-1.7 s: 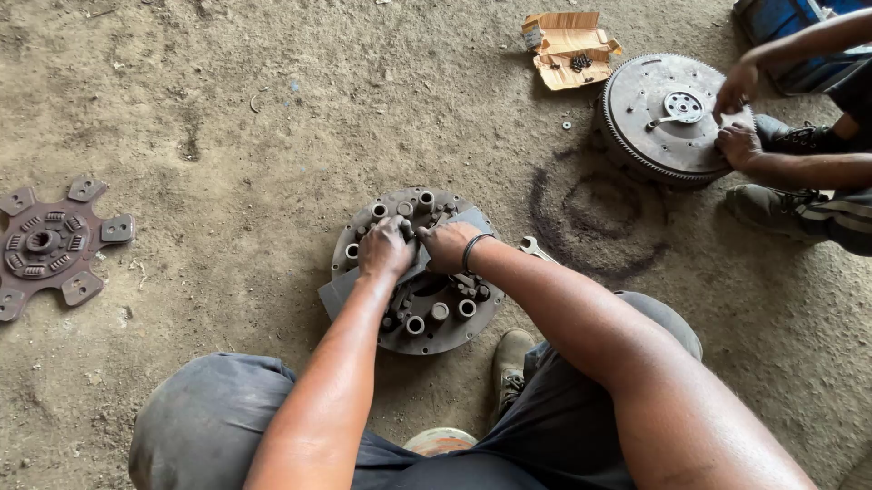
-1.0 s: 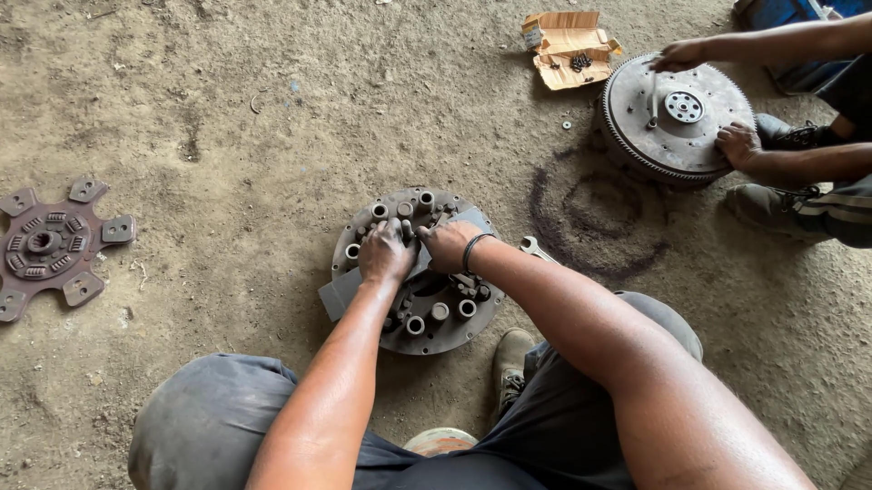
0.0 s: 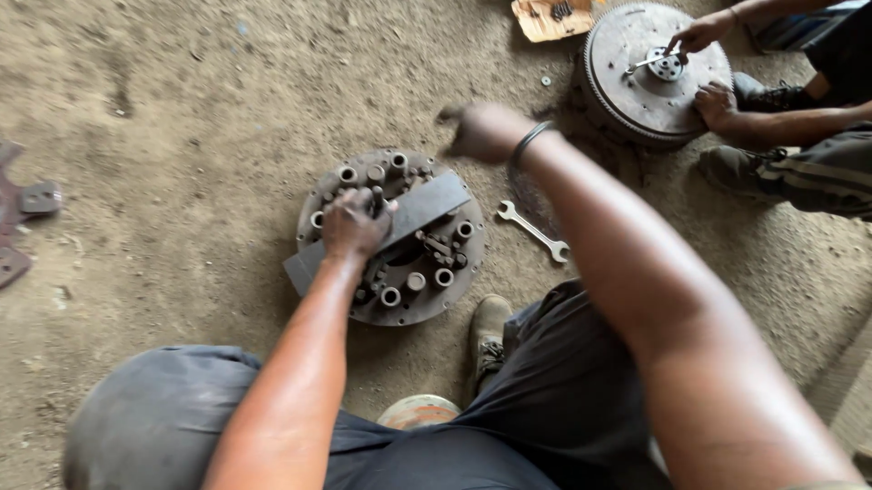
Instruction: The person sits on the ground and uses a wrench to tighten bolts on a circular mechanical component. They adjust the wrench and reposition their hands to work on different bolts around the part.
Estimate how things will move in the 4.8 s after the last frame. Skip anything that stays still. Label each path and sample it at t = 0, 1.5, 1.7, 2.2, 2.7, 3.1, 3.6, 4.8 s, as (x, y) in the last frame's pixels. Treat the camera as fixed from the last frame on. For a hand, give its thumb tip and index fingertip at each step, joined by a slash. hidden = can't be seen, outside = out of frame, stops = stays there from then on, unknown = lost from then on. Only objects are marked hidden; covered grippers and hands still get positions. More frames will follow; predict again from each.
silver open-ended wrench: (533, 231) (598, 129) (569, 138) (480, 165) (465, 195) (465, 195) (459, 191) (459, 230)
threaded bolt with hex nut: (377, 207) hidden hidden hidden hidden hidden hidden (420, 210)
left hand: (397, 206)/(373, 199) (362, 196)/(357, 200) (371, 176)/(370, 183) (403, 142)/(405, 155) (430, 137)/(421, 150) (418, 155)/(407, 160) (424, 151)/(419, 164) (433, 141)/(430, 154)
right hand: (443, 156)/(441, 123) (559, 178)/(564, 169) (537, 168)/(538, 156) (502, 181)/(499, 170) (486, 212)/(479, 198) (491, 199)/(478, 196) (472, 198)/(469, 194) (451, 207)/(457, 240)

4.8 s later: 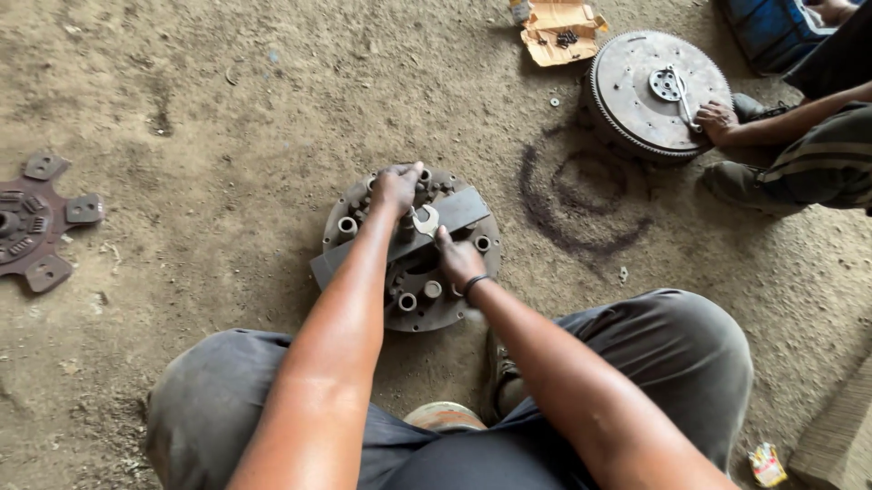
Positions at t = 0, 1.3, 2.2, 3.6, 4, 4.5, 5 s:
silver open-ended wrench: (446, 249) (440, 242) (411, 256) hidden (399, 255) (434, 259) (408, 262)
left hand: (421, 163)/(419, 174) (430, 178)/(424, 180) (418, 153)/(420, 183) (416, 153)/(418, 175) (419, 145)/(418, 173) (424, 166)/(421, 186) (407, 153)/(412, 176)
right hand: (438, 226)/(445, 258) (420, 227)/(446, 251) (390, 246)/(383, 273) (385, 240)/(373, 267) (400, 244)/(385, 276) (414, 233)/(431, 268) (391, 234)/(381, 265)

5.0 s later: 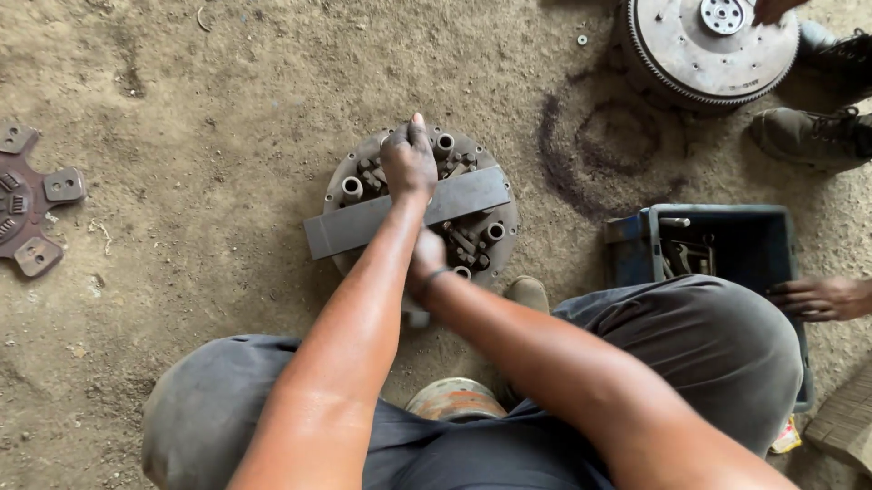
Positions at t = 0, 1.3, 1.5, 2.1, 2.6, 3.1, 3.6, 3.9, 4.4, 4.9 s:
silver open-ended wrench: (422, 241) (442, 242) (418, 249) (427, 258) (476, 213) (483, 204) (472, 203) (469, 206) (448, 244) hidden
left hand: (417, 116)/(423, 143) (428, 118)/(426, 146) (421, 118)/(428, 149) (423, 122)/(430, 149) (421, 121)/(427, 146) (419, 124)/(427, 150) (425, 128)/(431, 154) (425, 132)/(428, 163) (404, 129)/(417, 150) (430, 125)/(431, 151)
right hand: (402, 210)/(393, 246) (427, 262)/(446, 270) (399, 265)/(398, 279) (408, 281)/(417, 297) (487, 238)/(495, 227) (500, 218)/(496, 212) (472, 217)/(483, 211) (461, 220)/(488, 217) (432, 245)/(456, 280) (350, 261)/(332, 280)

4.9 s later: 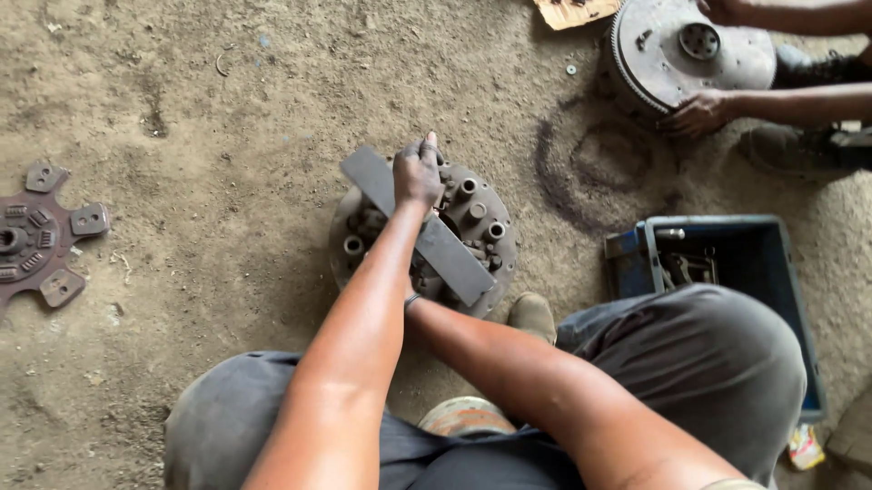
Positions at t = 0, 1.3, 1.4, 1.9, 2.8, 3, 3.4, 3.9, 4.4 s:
silver open-ended wrench: hidden (403, 278) (427, 268) (515, 234) (488, 168) (479, 156) (474, 216) (470, 221) (458, 227)
round clutch pressure plate: (422, 240) (425, 247) (425, 247) (411, 246) (410, 233) (403, 231) (410, 232) stops
flat grey steel bar: (418, 226) (420, 223) (420, 223) (407, 226) (397, 224) (388, 221) (398, 222) stops
threaded bolt with hex nut: hidden (420, 207) (420, 207) (407, 208) (398, 213) (391, 208) (417, 187) (411, 207) (414, 204)
left hand: (430, 134)/(432, 159) (355, 122)/(362, 136) (317, 146)/(324, 155) (362, 257)/(355, 236) (388, 279)/(387, 274) (392, 279)/(394, 277) (407, 209)/(387, 199) (414, 170)/(411, 168) (411, 175)/(407, 160)
right hand: (356, 262)/(339, 281) (407, 296)/(404, 290) (422, 267)/(435, 281) (500, 241)/(502, 253) (475, 170)/(468, 170) (468, 160)/(465, 169) (465, 220)/(483, 236) (461, 229)/(481, 239) (452, 224)/(468, 234)

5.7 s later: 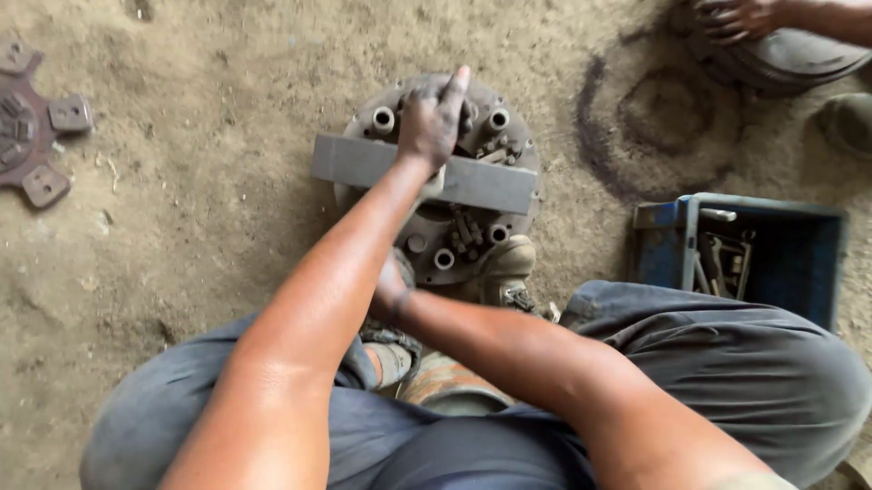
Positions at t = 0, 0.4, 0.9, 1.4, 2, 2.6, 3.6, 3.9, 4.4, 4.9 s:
silver open-ended wrench: (416, 218) (485, 231) (512, 186) (503, 172) (501, 180) hidden (501, 203) (504, 169) (507, 172) (436, 238)
right hand: (346, 289)/(340, 276) (494, 269)/(500, 273) (533, 219)/(525, 217) (531, 200)/(519, 202) (516, 208)/(514, 201) (355, 246)/(345, 255) (524, 227)/(511, 195) (532, 169)/(508, 159) (511, 198)/(523, 193) (414, 261)/(398, 258)

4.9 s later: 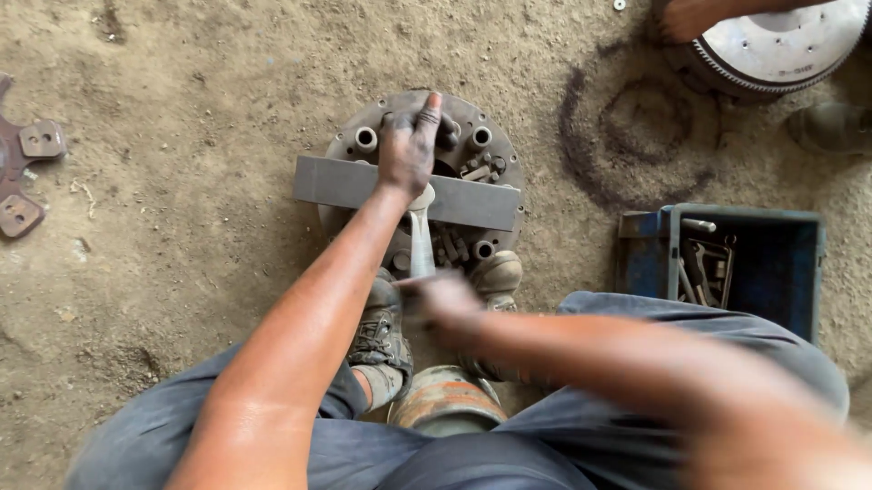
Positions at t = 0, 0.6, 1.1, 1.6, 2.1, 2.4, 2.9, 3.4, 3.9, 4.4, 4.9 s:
silver open-ended wrench: (422, 256) (441, 261) (487, 192) (495, 194) (442, 255) (455, 243) (477, 223) (487, 174) (489, 187) (409, 233) (443, 248)
right hand: (401, 281)/(386, 277) (445, 298)/(454, 280) (522, 208)/(494, 186) (502, 224)/(510, 214) (446, 304)/(419, 277) (337, 288)/(339, 276) (492, 260)/(499, 249) (512, 195)/(513, 189) (506, 216)/(504, 215) (367, 281)/(369, 275) (429, 286)/(438, 287)

